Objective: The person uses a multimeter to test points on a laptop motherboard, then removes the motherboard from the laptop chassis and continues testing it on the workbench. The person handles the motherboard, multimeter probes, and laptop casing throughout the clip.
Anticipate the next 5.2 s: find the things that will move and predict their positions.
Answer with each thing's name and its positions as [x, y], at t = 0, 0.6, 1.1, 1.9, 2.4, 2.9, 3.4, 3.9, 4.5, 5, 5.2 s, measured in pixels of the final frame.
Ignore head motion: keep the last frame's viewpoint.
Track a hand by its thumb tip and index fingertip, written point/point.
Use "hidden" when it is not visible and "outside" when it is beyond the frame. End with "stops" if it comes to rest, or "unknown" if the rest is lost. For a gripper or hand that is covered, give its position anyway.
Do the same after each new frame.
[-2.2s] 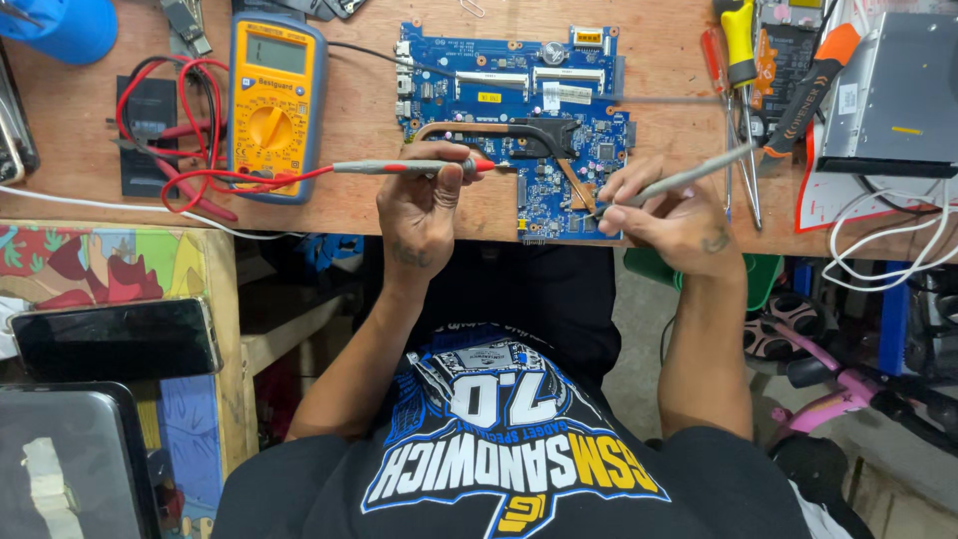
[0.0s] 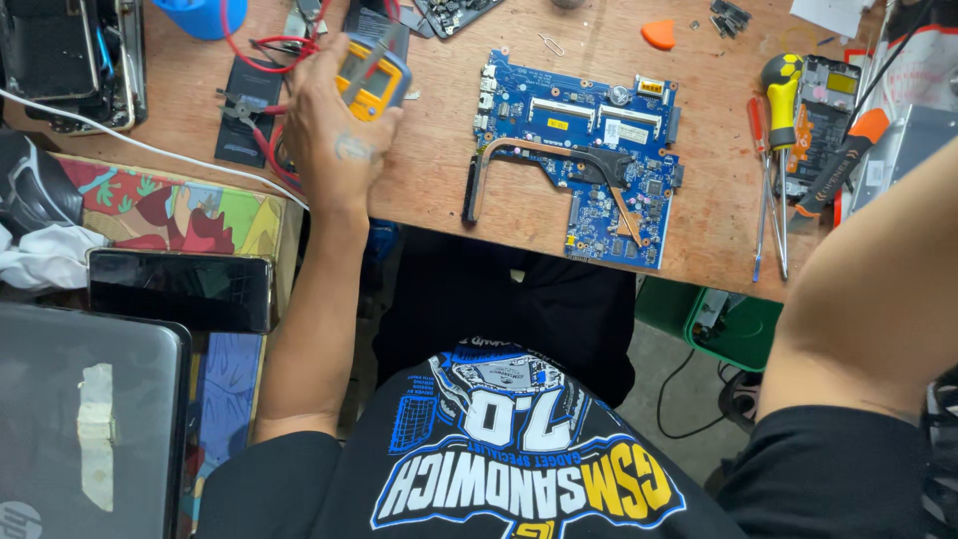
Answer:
yellow multimeter: [353, 108] [333, 125] stops
red-tipped grey probe: [367, 69] [359, 110] [406, 180] [422, 193] [430, 192] [414, 196] [432, 202] [444, 202] stops
black-tipped grey probe: hidden [736, 138] [704, 140] [631, 131] [624, 181] [611, 192] [610, 195] [601, 203] stops
left hand: [399, 109]/[339, 29] [372, 73]/[447, 78] [441, 146]/[458, 152] [461, 162]/[458, 167] [476, 168]/[474, 168] [453, 161]/[451, 167] [474, 176]/[472, 175] [488, 179]/[482, 174] stops
right hand: outside [698, 145]/[689, 134] [631, 143]/[632, 130] [574, 129]/[582, 122] [563, 173]/[586, 175] [556, 177]/[578, 178] [555, 179]/[576, 182] [547, 183]/[566, 188] stops

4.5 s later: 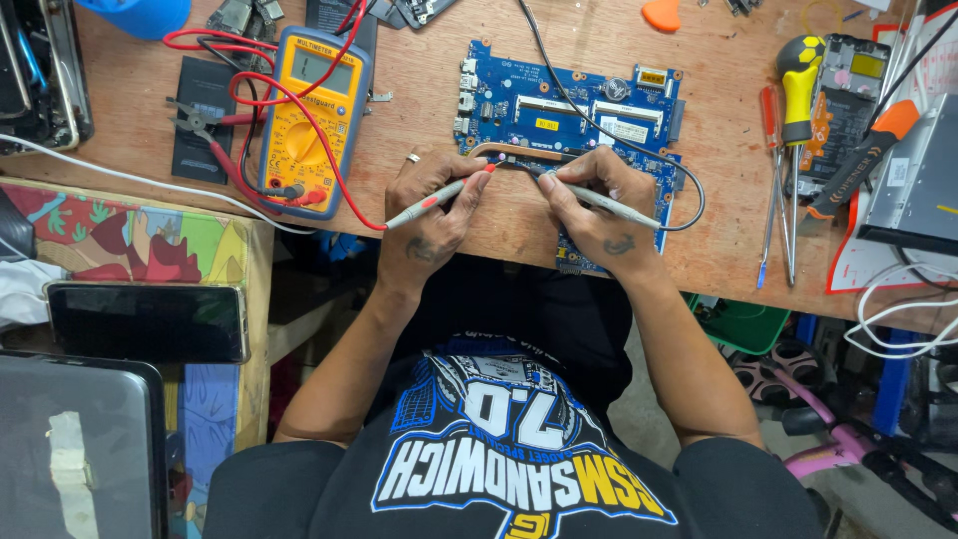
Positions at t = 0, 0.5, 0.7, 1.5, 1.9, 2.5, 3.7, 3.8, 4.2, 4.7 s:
red-tipped grey probe: [439, 198] [439, 199] [439, 200] [418, 194] [421, 198] [410, 182] stops
black-tipped grey probe: [600, 201] [600, 201] [599, 202] [597, 200] [596, 200] [597, 201] [596, 202] [597, 201] [651, 155] [636, 155]
left hand: [485, 174]/[479, 167] [485, 176]/[481, 169] [484, 174]/[480, 169] [459, 158]/[451, 165] [461, 157]/[453, 167] [446, 142]/[438, 148] stops
right hand: [546, 176]/[564, 182] [544, 178]/[564, 184] [544, 179]/[564, 184] [544, 176]/[561, 184] [544, 177]/[561, 184] [544, 176]/[563, 184] [544, 176]/[562, 184] [544, 178]/[562, 183] [584, 141]/[604, 147] [575, 145]/[594, 147]

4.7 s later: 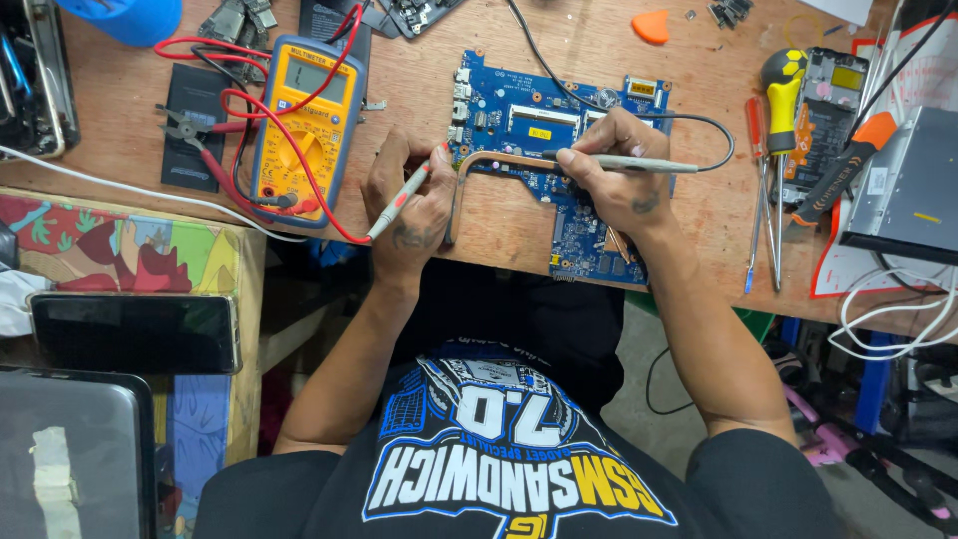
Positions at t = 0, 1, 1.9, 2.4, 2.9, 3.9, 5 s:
black-tipped grey probe: [624, 162] [527, 247] [503, 249] [546, 246] [623, 179] [604, 184] [605, 186]
right hand: [564, 152]/[583, 155] [502, 205]/[522, 218] [491, 208]/[511, 224] [510, 204]/[529, 209] [562, 158]/[587, 163] [549, 165]/[573, 176] [549, 166]/[573, 174]

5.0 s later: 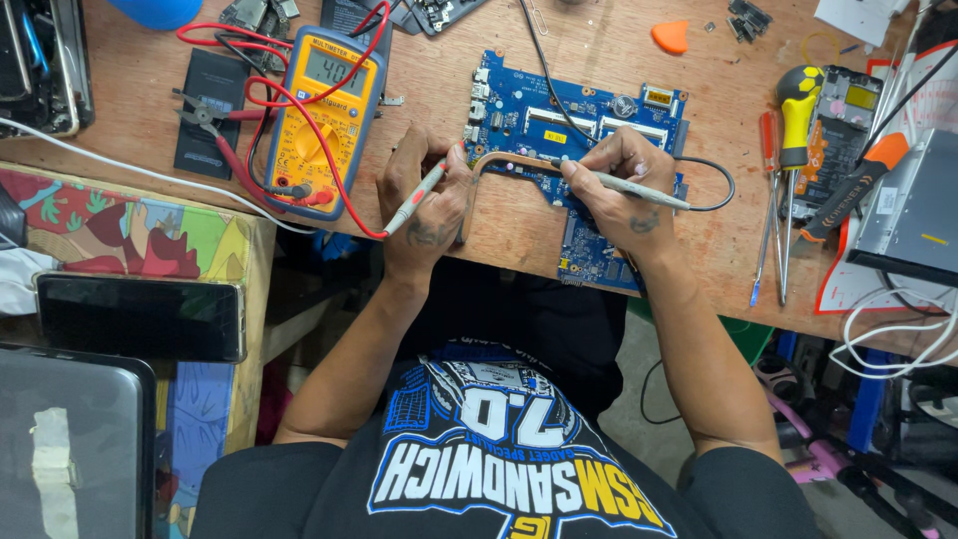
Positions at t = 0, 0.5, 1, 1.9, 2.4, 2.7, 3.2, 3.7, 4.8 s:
black-tipped grey probe: [623, 186] [659, 77] [582, 67] [539, 50] [538, 51] [542, 51] [555, 52] [555, 50] [642, 126]
right hand: [567, 163]/[590, 172] [596, 100]/[588, 100] [537, 102]/[551, 107] [512, 99]/[535, 98] [512, 100]/[533, 106] [511, 100]/[532, 105] [516, 103]/[538, 112] [517, 101]/[537, 110] [579, 132]/[588, 135]

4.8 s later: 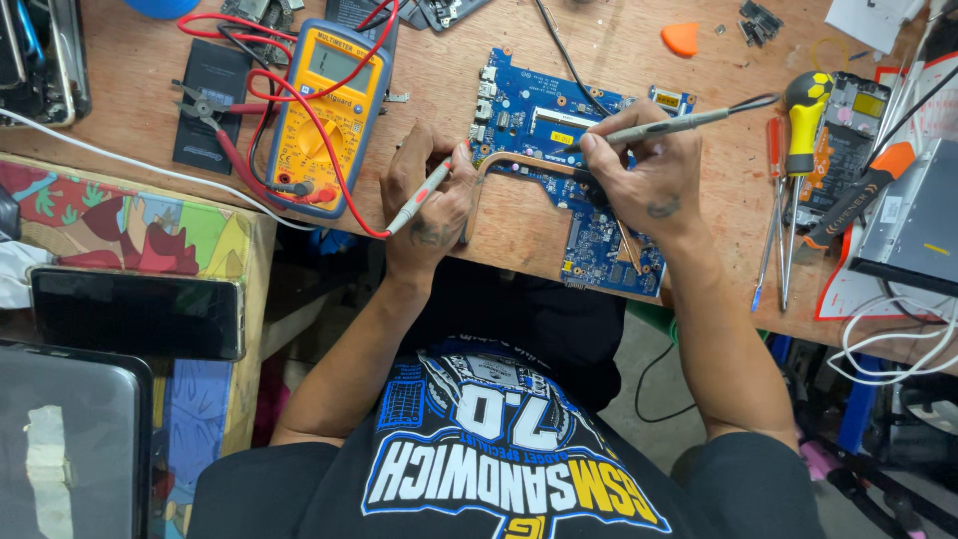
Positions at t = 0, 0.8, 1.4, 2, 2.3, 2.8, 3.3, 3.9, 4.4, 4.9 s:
black-tipped grey probe: [651, 129] [643, 134] [640, 137] [641, 138] [643, 136] [642, 137] [640, 136] [623, 85] [614, 96] [606, 97]
right hand: [587, 133]/[597, 136] [579, 138]/[589, 141] [576, 142]/[585, 144] [579, 139]/[587, 145] [581, 138]/[588, 144] [580, 138]/[588, 142] [578, 140]/[586, 144] [562, 80]/[585, 74] [548, 92]/[569, 93] [542, 90]/[566, 94]

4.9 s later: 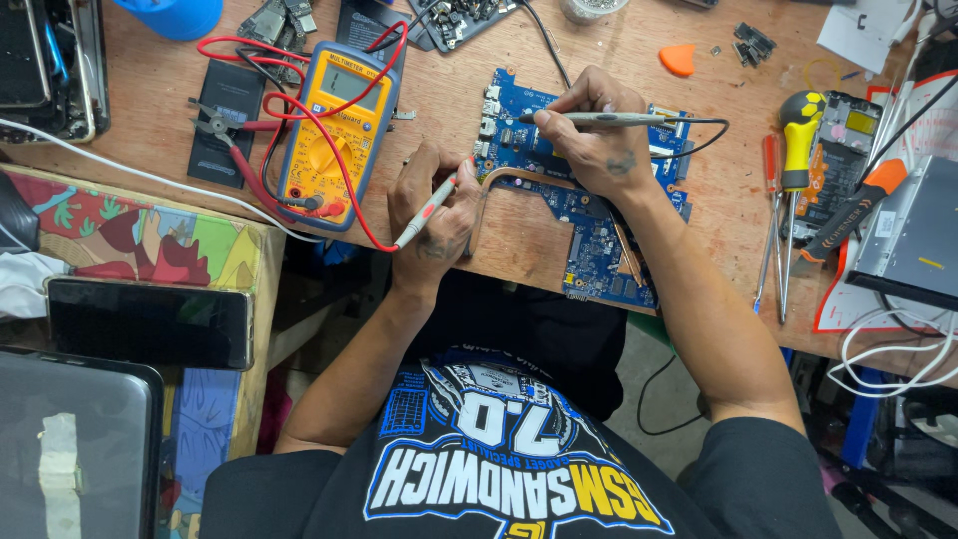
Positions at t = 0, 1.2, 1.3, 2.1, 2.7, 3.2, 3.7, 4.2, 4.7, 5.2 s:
red-tipped grey probe: [433, 205] [430, 198] [428, 197] [443, 144] [445, 135] [445, 127] [448, 133] [449, 133] [443, 127] [453, 132]
black-tipped grey probe: [597, 118] [593, 121] [593, 121] [592, 124] [593, 125] [595, 124] [595, 122] [597, 100] [555, 71] [543, 115]
left hand: [470, 164]/[459, 174] [469, 159]/[458, 169] [468, 157]/[459, 168] [484, 110]/[474, 124] [485, 109]/[475, 122] [490, 107]/[478, 120] [488, 106]/[478, 119] [489, 101]/[482, 114] [493, 95]/[485, 109] [500, 102]/[491, 115]
right hand: [537, 112]/[560, 115] [531, 112]/[556, 118] [532, 113]/[557, 119] [534, 116]/[557, 119] [534, 117]/[560, 122] [537, 115]/[560, 120] [536, 114]/[561, 119] [545, 111]/[549, 103] [549, 140]/[571, 88] outside

